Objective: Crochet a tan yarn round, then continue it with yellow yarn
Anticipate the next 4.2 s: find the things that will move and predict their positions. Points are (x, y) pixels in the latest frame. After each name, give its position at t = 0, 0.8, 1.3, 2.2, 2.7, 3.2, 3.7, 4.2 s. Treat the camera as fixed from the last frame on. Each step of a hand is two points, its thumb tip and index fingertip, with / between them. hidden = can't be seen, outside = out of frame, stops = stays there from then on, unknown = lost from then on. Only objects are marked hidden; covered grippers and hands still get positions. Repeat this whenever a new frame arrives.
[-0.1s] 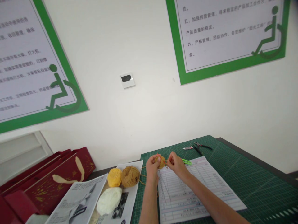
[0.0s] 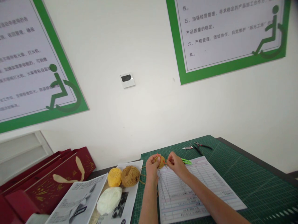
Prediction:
tan crochet round: (161, 162) (163, 163) (168, 167) (171, 171) (167, 168) (164, 167) (165, 167) (166, 171)
red yarn needle: (167, 163) (168, 167) (173, 173) (175, 158) (177, 161) (170, 163) (163, 161) (166, 165)
left hand: (162, 157)/(160, 156) (165, 159)/(164, 156) (171, 165)/(168, 161) (172, 169)/(172, 164) (167, 163)/(165, 163) (162, 161)/(161, 162) (161, 160)/(160, 162) (160, 162)/(159, 164)
right hand: (168, 161)/(169, 161) (167, 158)/(166, 158) (169, 158)/(170, 162) (174, 147)/(174, 156) (173, 148)/(177, 154) (165, 164)/(168, 164) (166, 163)/(169, 164) (168, 166)/(169, 168)

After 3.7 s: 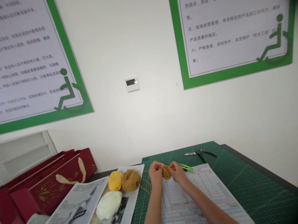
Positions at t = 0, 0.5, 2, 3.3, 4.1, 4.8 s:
tan crochet round: (166, 173) (168, 177) (169, 180) (169, 170) (167, 168) (167, 165)
green thread snips: (187, 167) (187, 167) (182, 167) (173, 164) stops
red yarn needle: (165, 166) (168, 171) (176, 176) stops
left hand: (163, 165)/(162, 168) (162, 167)/(161, 170) (166, 177)/(166, 176) (163, 169)/(164, 170) (164, 169)/(165, 166) (168, 171)/(166, 173)
right hand: (168, 168)/(171, 170) (170, 172)/(171, 174) (186, 168)/(185, 164) (171, 166)/(172, 169) (169, 165)/(169, 166) (168, 164)/(170, 165)

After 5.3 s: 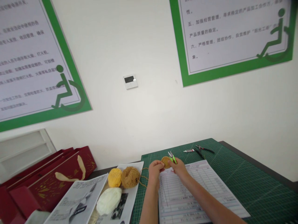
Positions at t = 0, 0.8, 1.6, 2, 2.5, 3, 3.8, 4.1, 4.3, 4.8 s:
left hand: (163, 164)/(164, 165) (166, 164)/(163, 162) (167, 164)/(163, 163) (165, 164)/(165, 166) (165, 163)/(164, 165) (163, 161)/(162, 163) (162, 163)/(161, 164) (161, 161)/(161, 164) (160, 160)/(160, 163) (162, 161)/(162, 164)
right hand: (168, 161)/(170, 163) (168, 160)/(171, 163) (169, 160)/(171, 163) (169, 160)/(170, 163) (168, 160)/(170, 163) (170, 155)/(173, 161) (174, 151)/(170, 159) (168, 159)/(169, 163) stops

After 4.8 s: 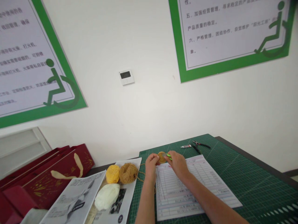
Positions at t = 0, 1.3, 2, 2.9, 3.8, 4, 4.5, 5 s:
right hand: (166, 156)/(168, 157) (166, 154)/(169, 158) (165, 155)/(165, 157) (164, 156)/(166, 160) (163, 156)/(167, 161) (164, 155)/(168, 161) (164, 156)/(168, 162) (168, 149)/(166, 158)

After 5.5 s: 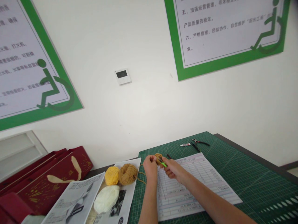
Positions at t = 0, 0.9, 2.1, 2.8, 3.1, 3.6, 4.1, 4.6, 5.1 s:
green thread snips: (162, 163) (161, 161) (168, 154) (170, 152) (172, 152) (168, 154) stops
left hand: (154, 158)/(156, 159) (156, 159)/(158, 160) (156, 154)/(156, 153) (157, 157)/(157, 154) (157, 157)/(155, 154) (159, 157)/(157, 154) (161, 160)/(162, 155) (163, 162)/(162, 155) (160, 159)/(160, 159)
right hand: (163, 157)/(162, 167) (160, 156)/(164, 164) (165, 154)/(167, 159) (166, 152)/(166, 154) (166, 150)/(168, 155) (163, 155)/(167, 158) (165, 157)/(169, 158) (163, 156)/(167, 159) (161, 157)/(166, 159)

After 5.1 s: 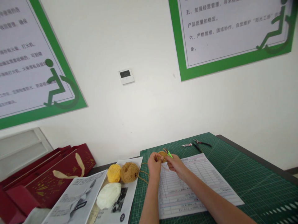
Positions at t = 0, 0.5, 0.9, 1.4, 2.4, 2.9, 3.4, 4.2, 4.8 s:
green thread snips: (169, 154) (167, 152) (164, 163) (164, 161) (165, 159) (170, 154) (171, 152) (171, 152) (170, 155)
left hand: (162, 158)/(161, 159) (158, 154)/(157, 157) (157, 154)/(156, 157) (159, 154)/(158, 157) (159, 155)/(158, 157) (160, 154)/(158, 157) (157, 163)/(159, 151) (164, 157)/(161, 152) (166, 157)/(163, 152)
right hand: (163, 156)/(168, 159) (166, 150)/(167, 156) (163, 155)/(162, 166) (163, 154)/(163, 166) (164, 151)/(165, 162) (164, 156)/(168, 158) (166, 153)/(171, 157) (166, 152)/(169, 152) (167, 156)/(167, 155)

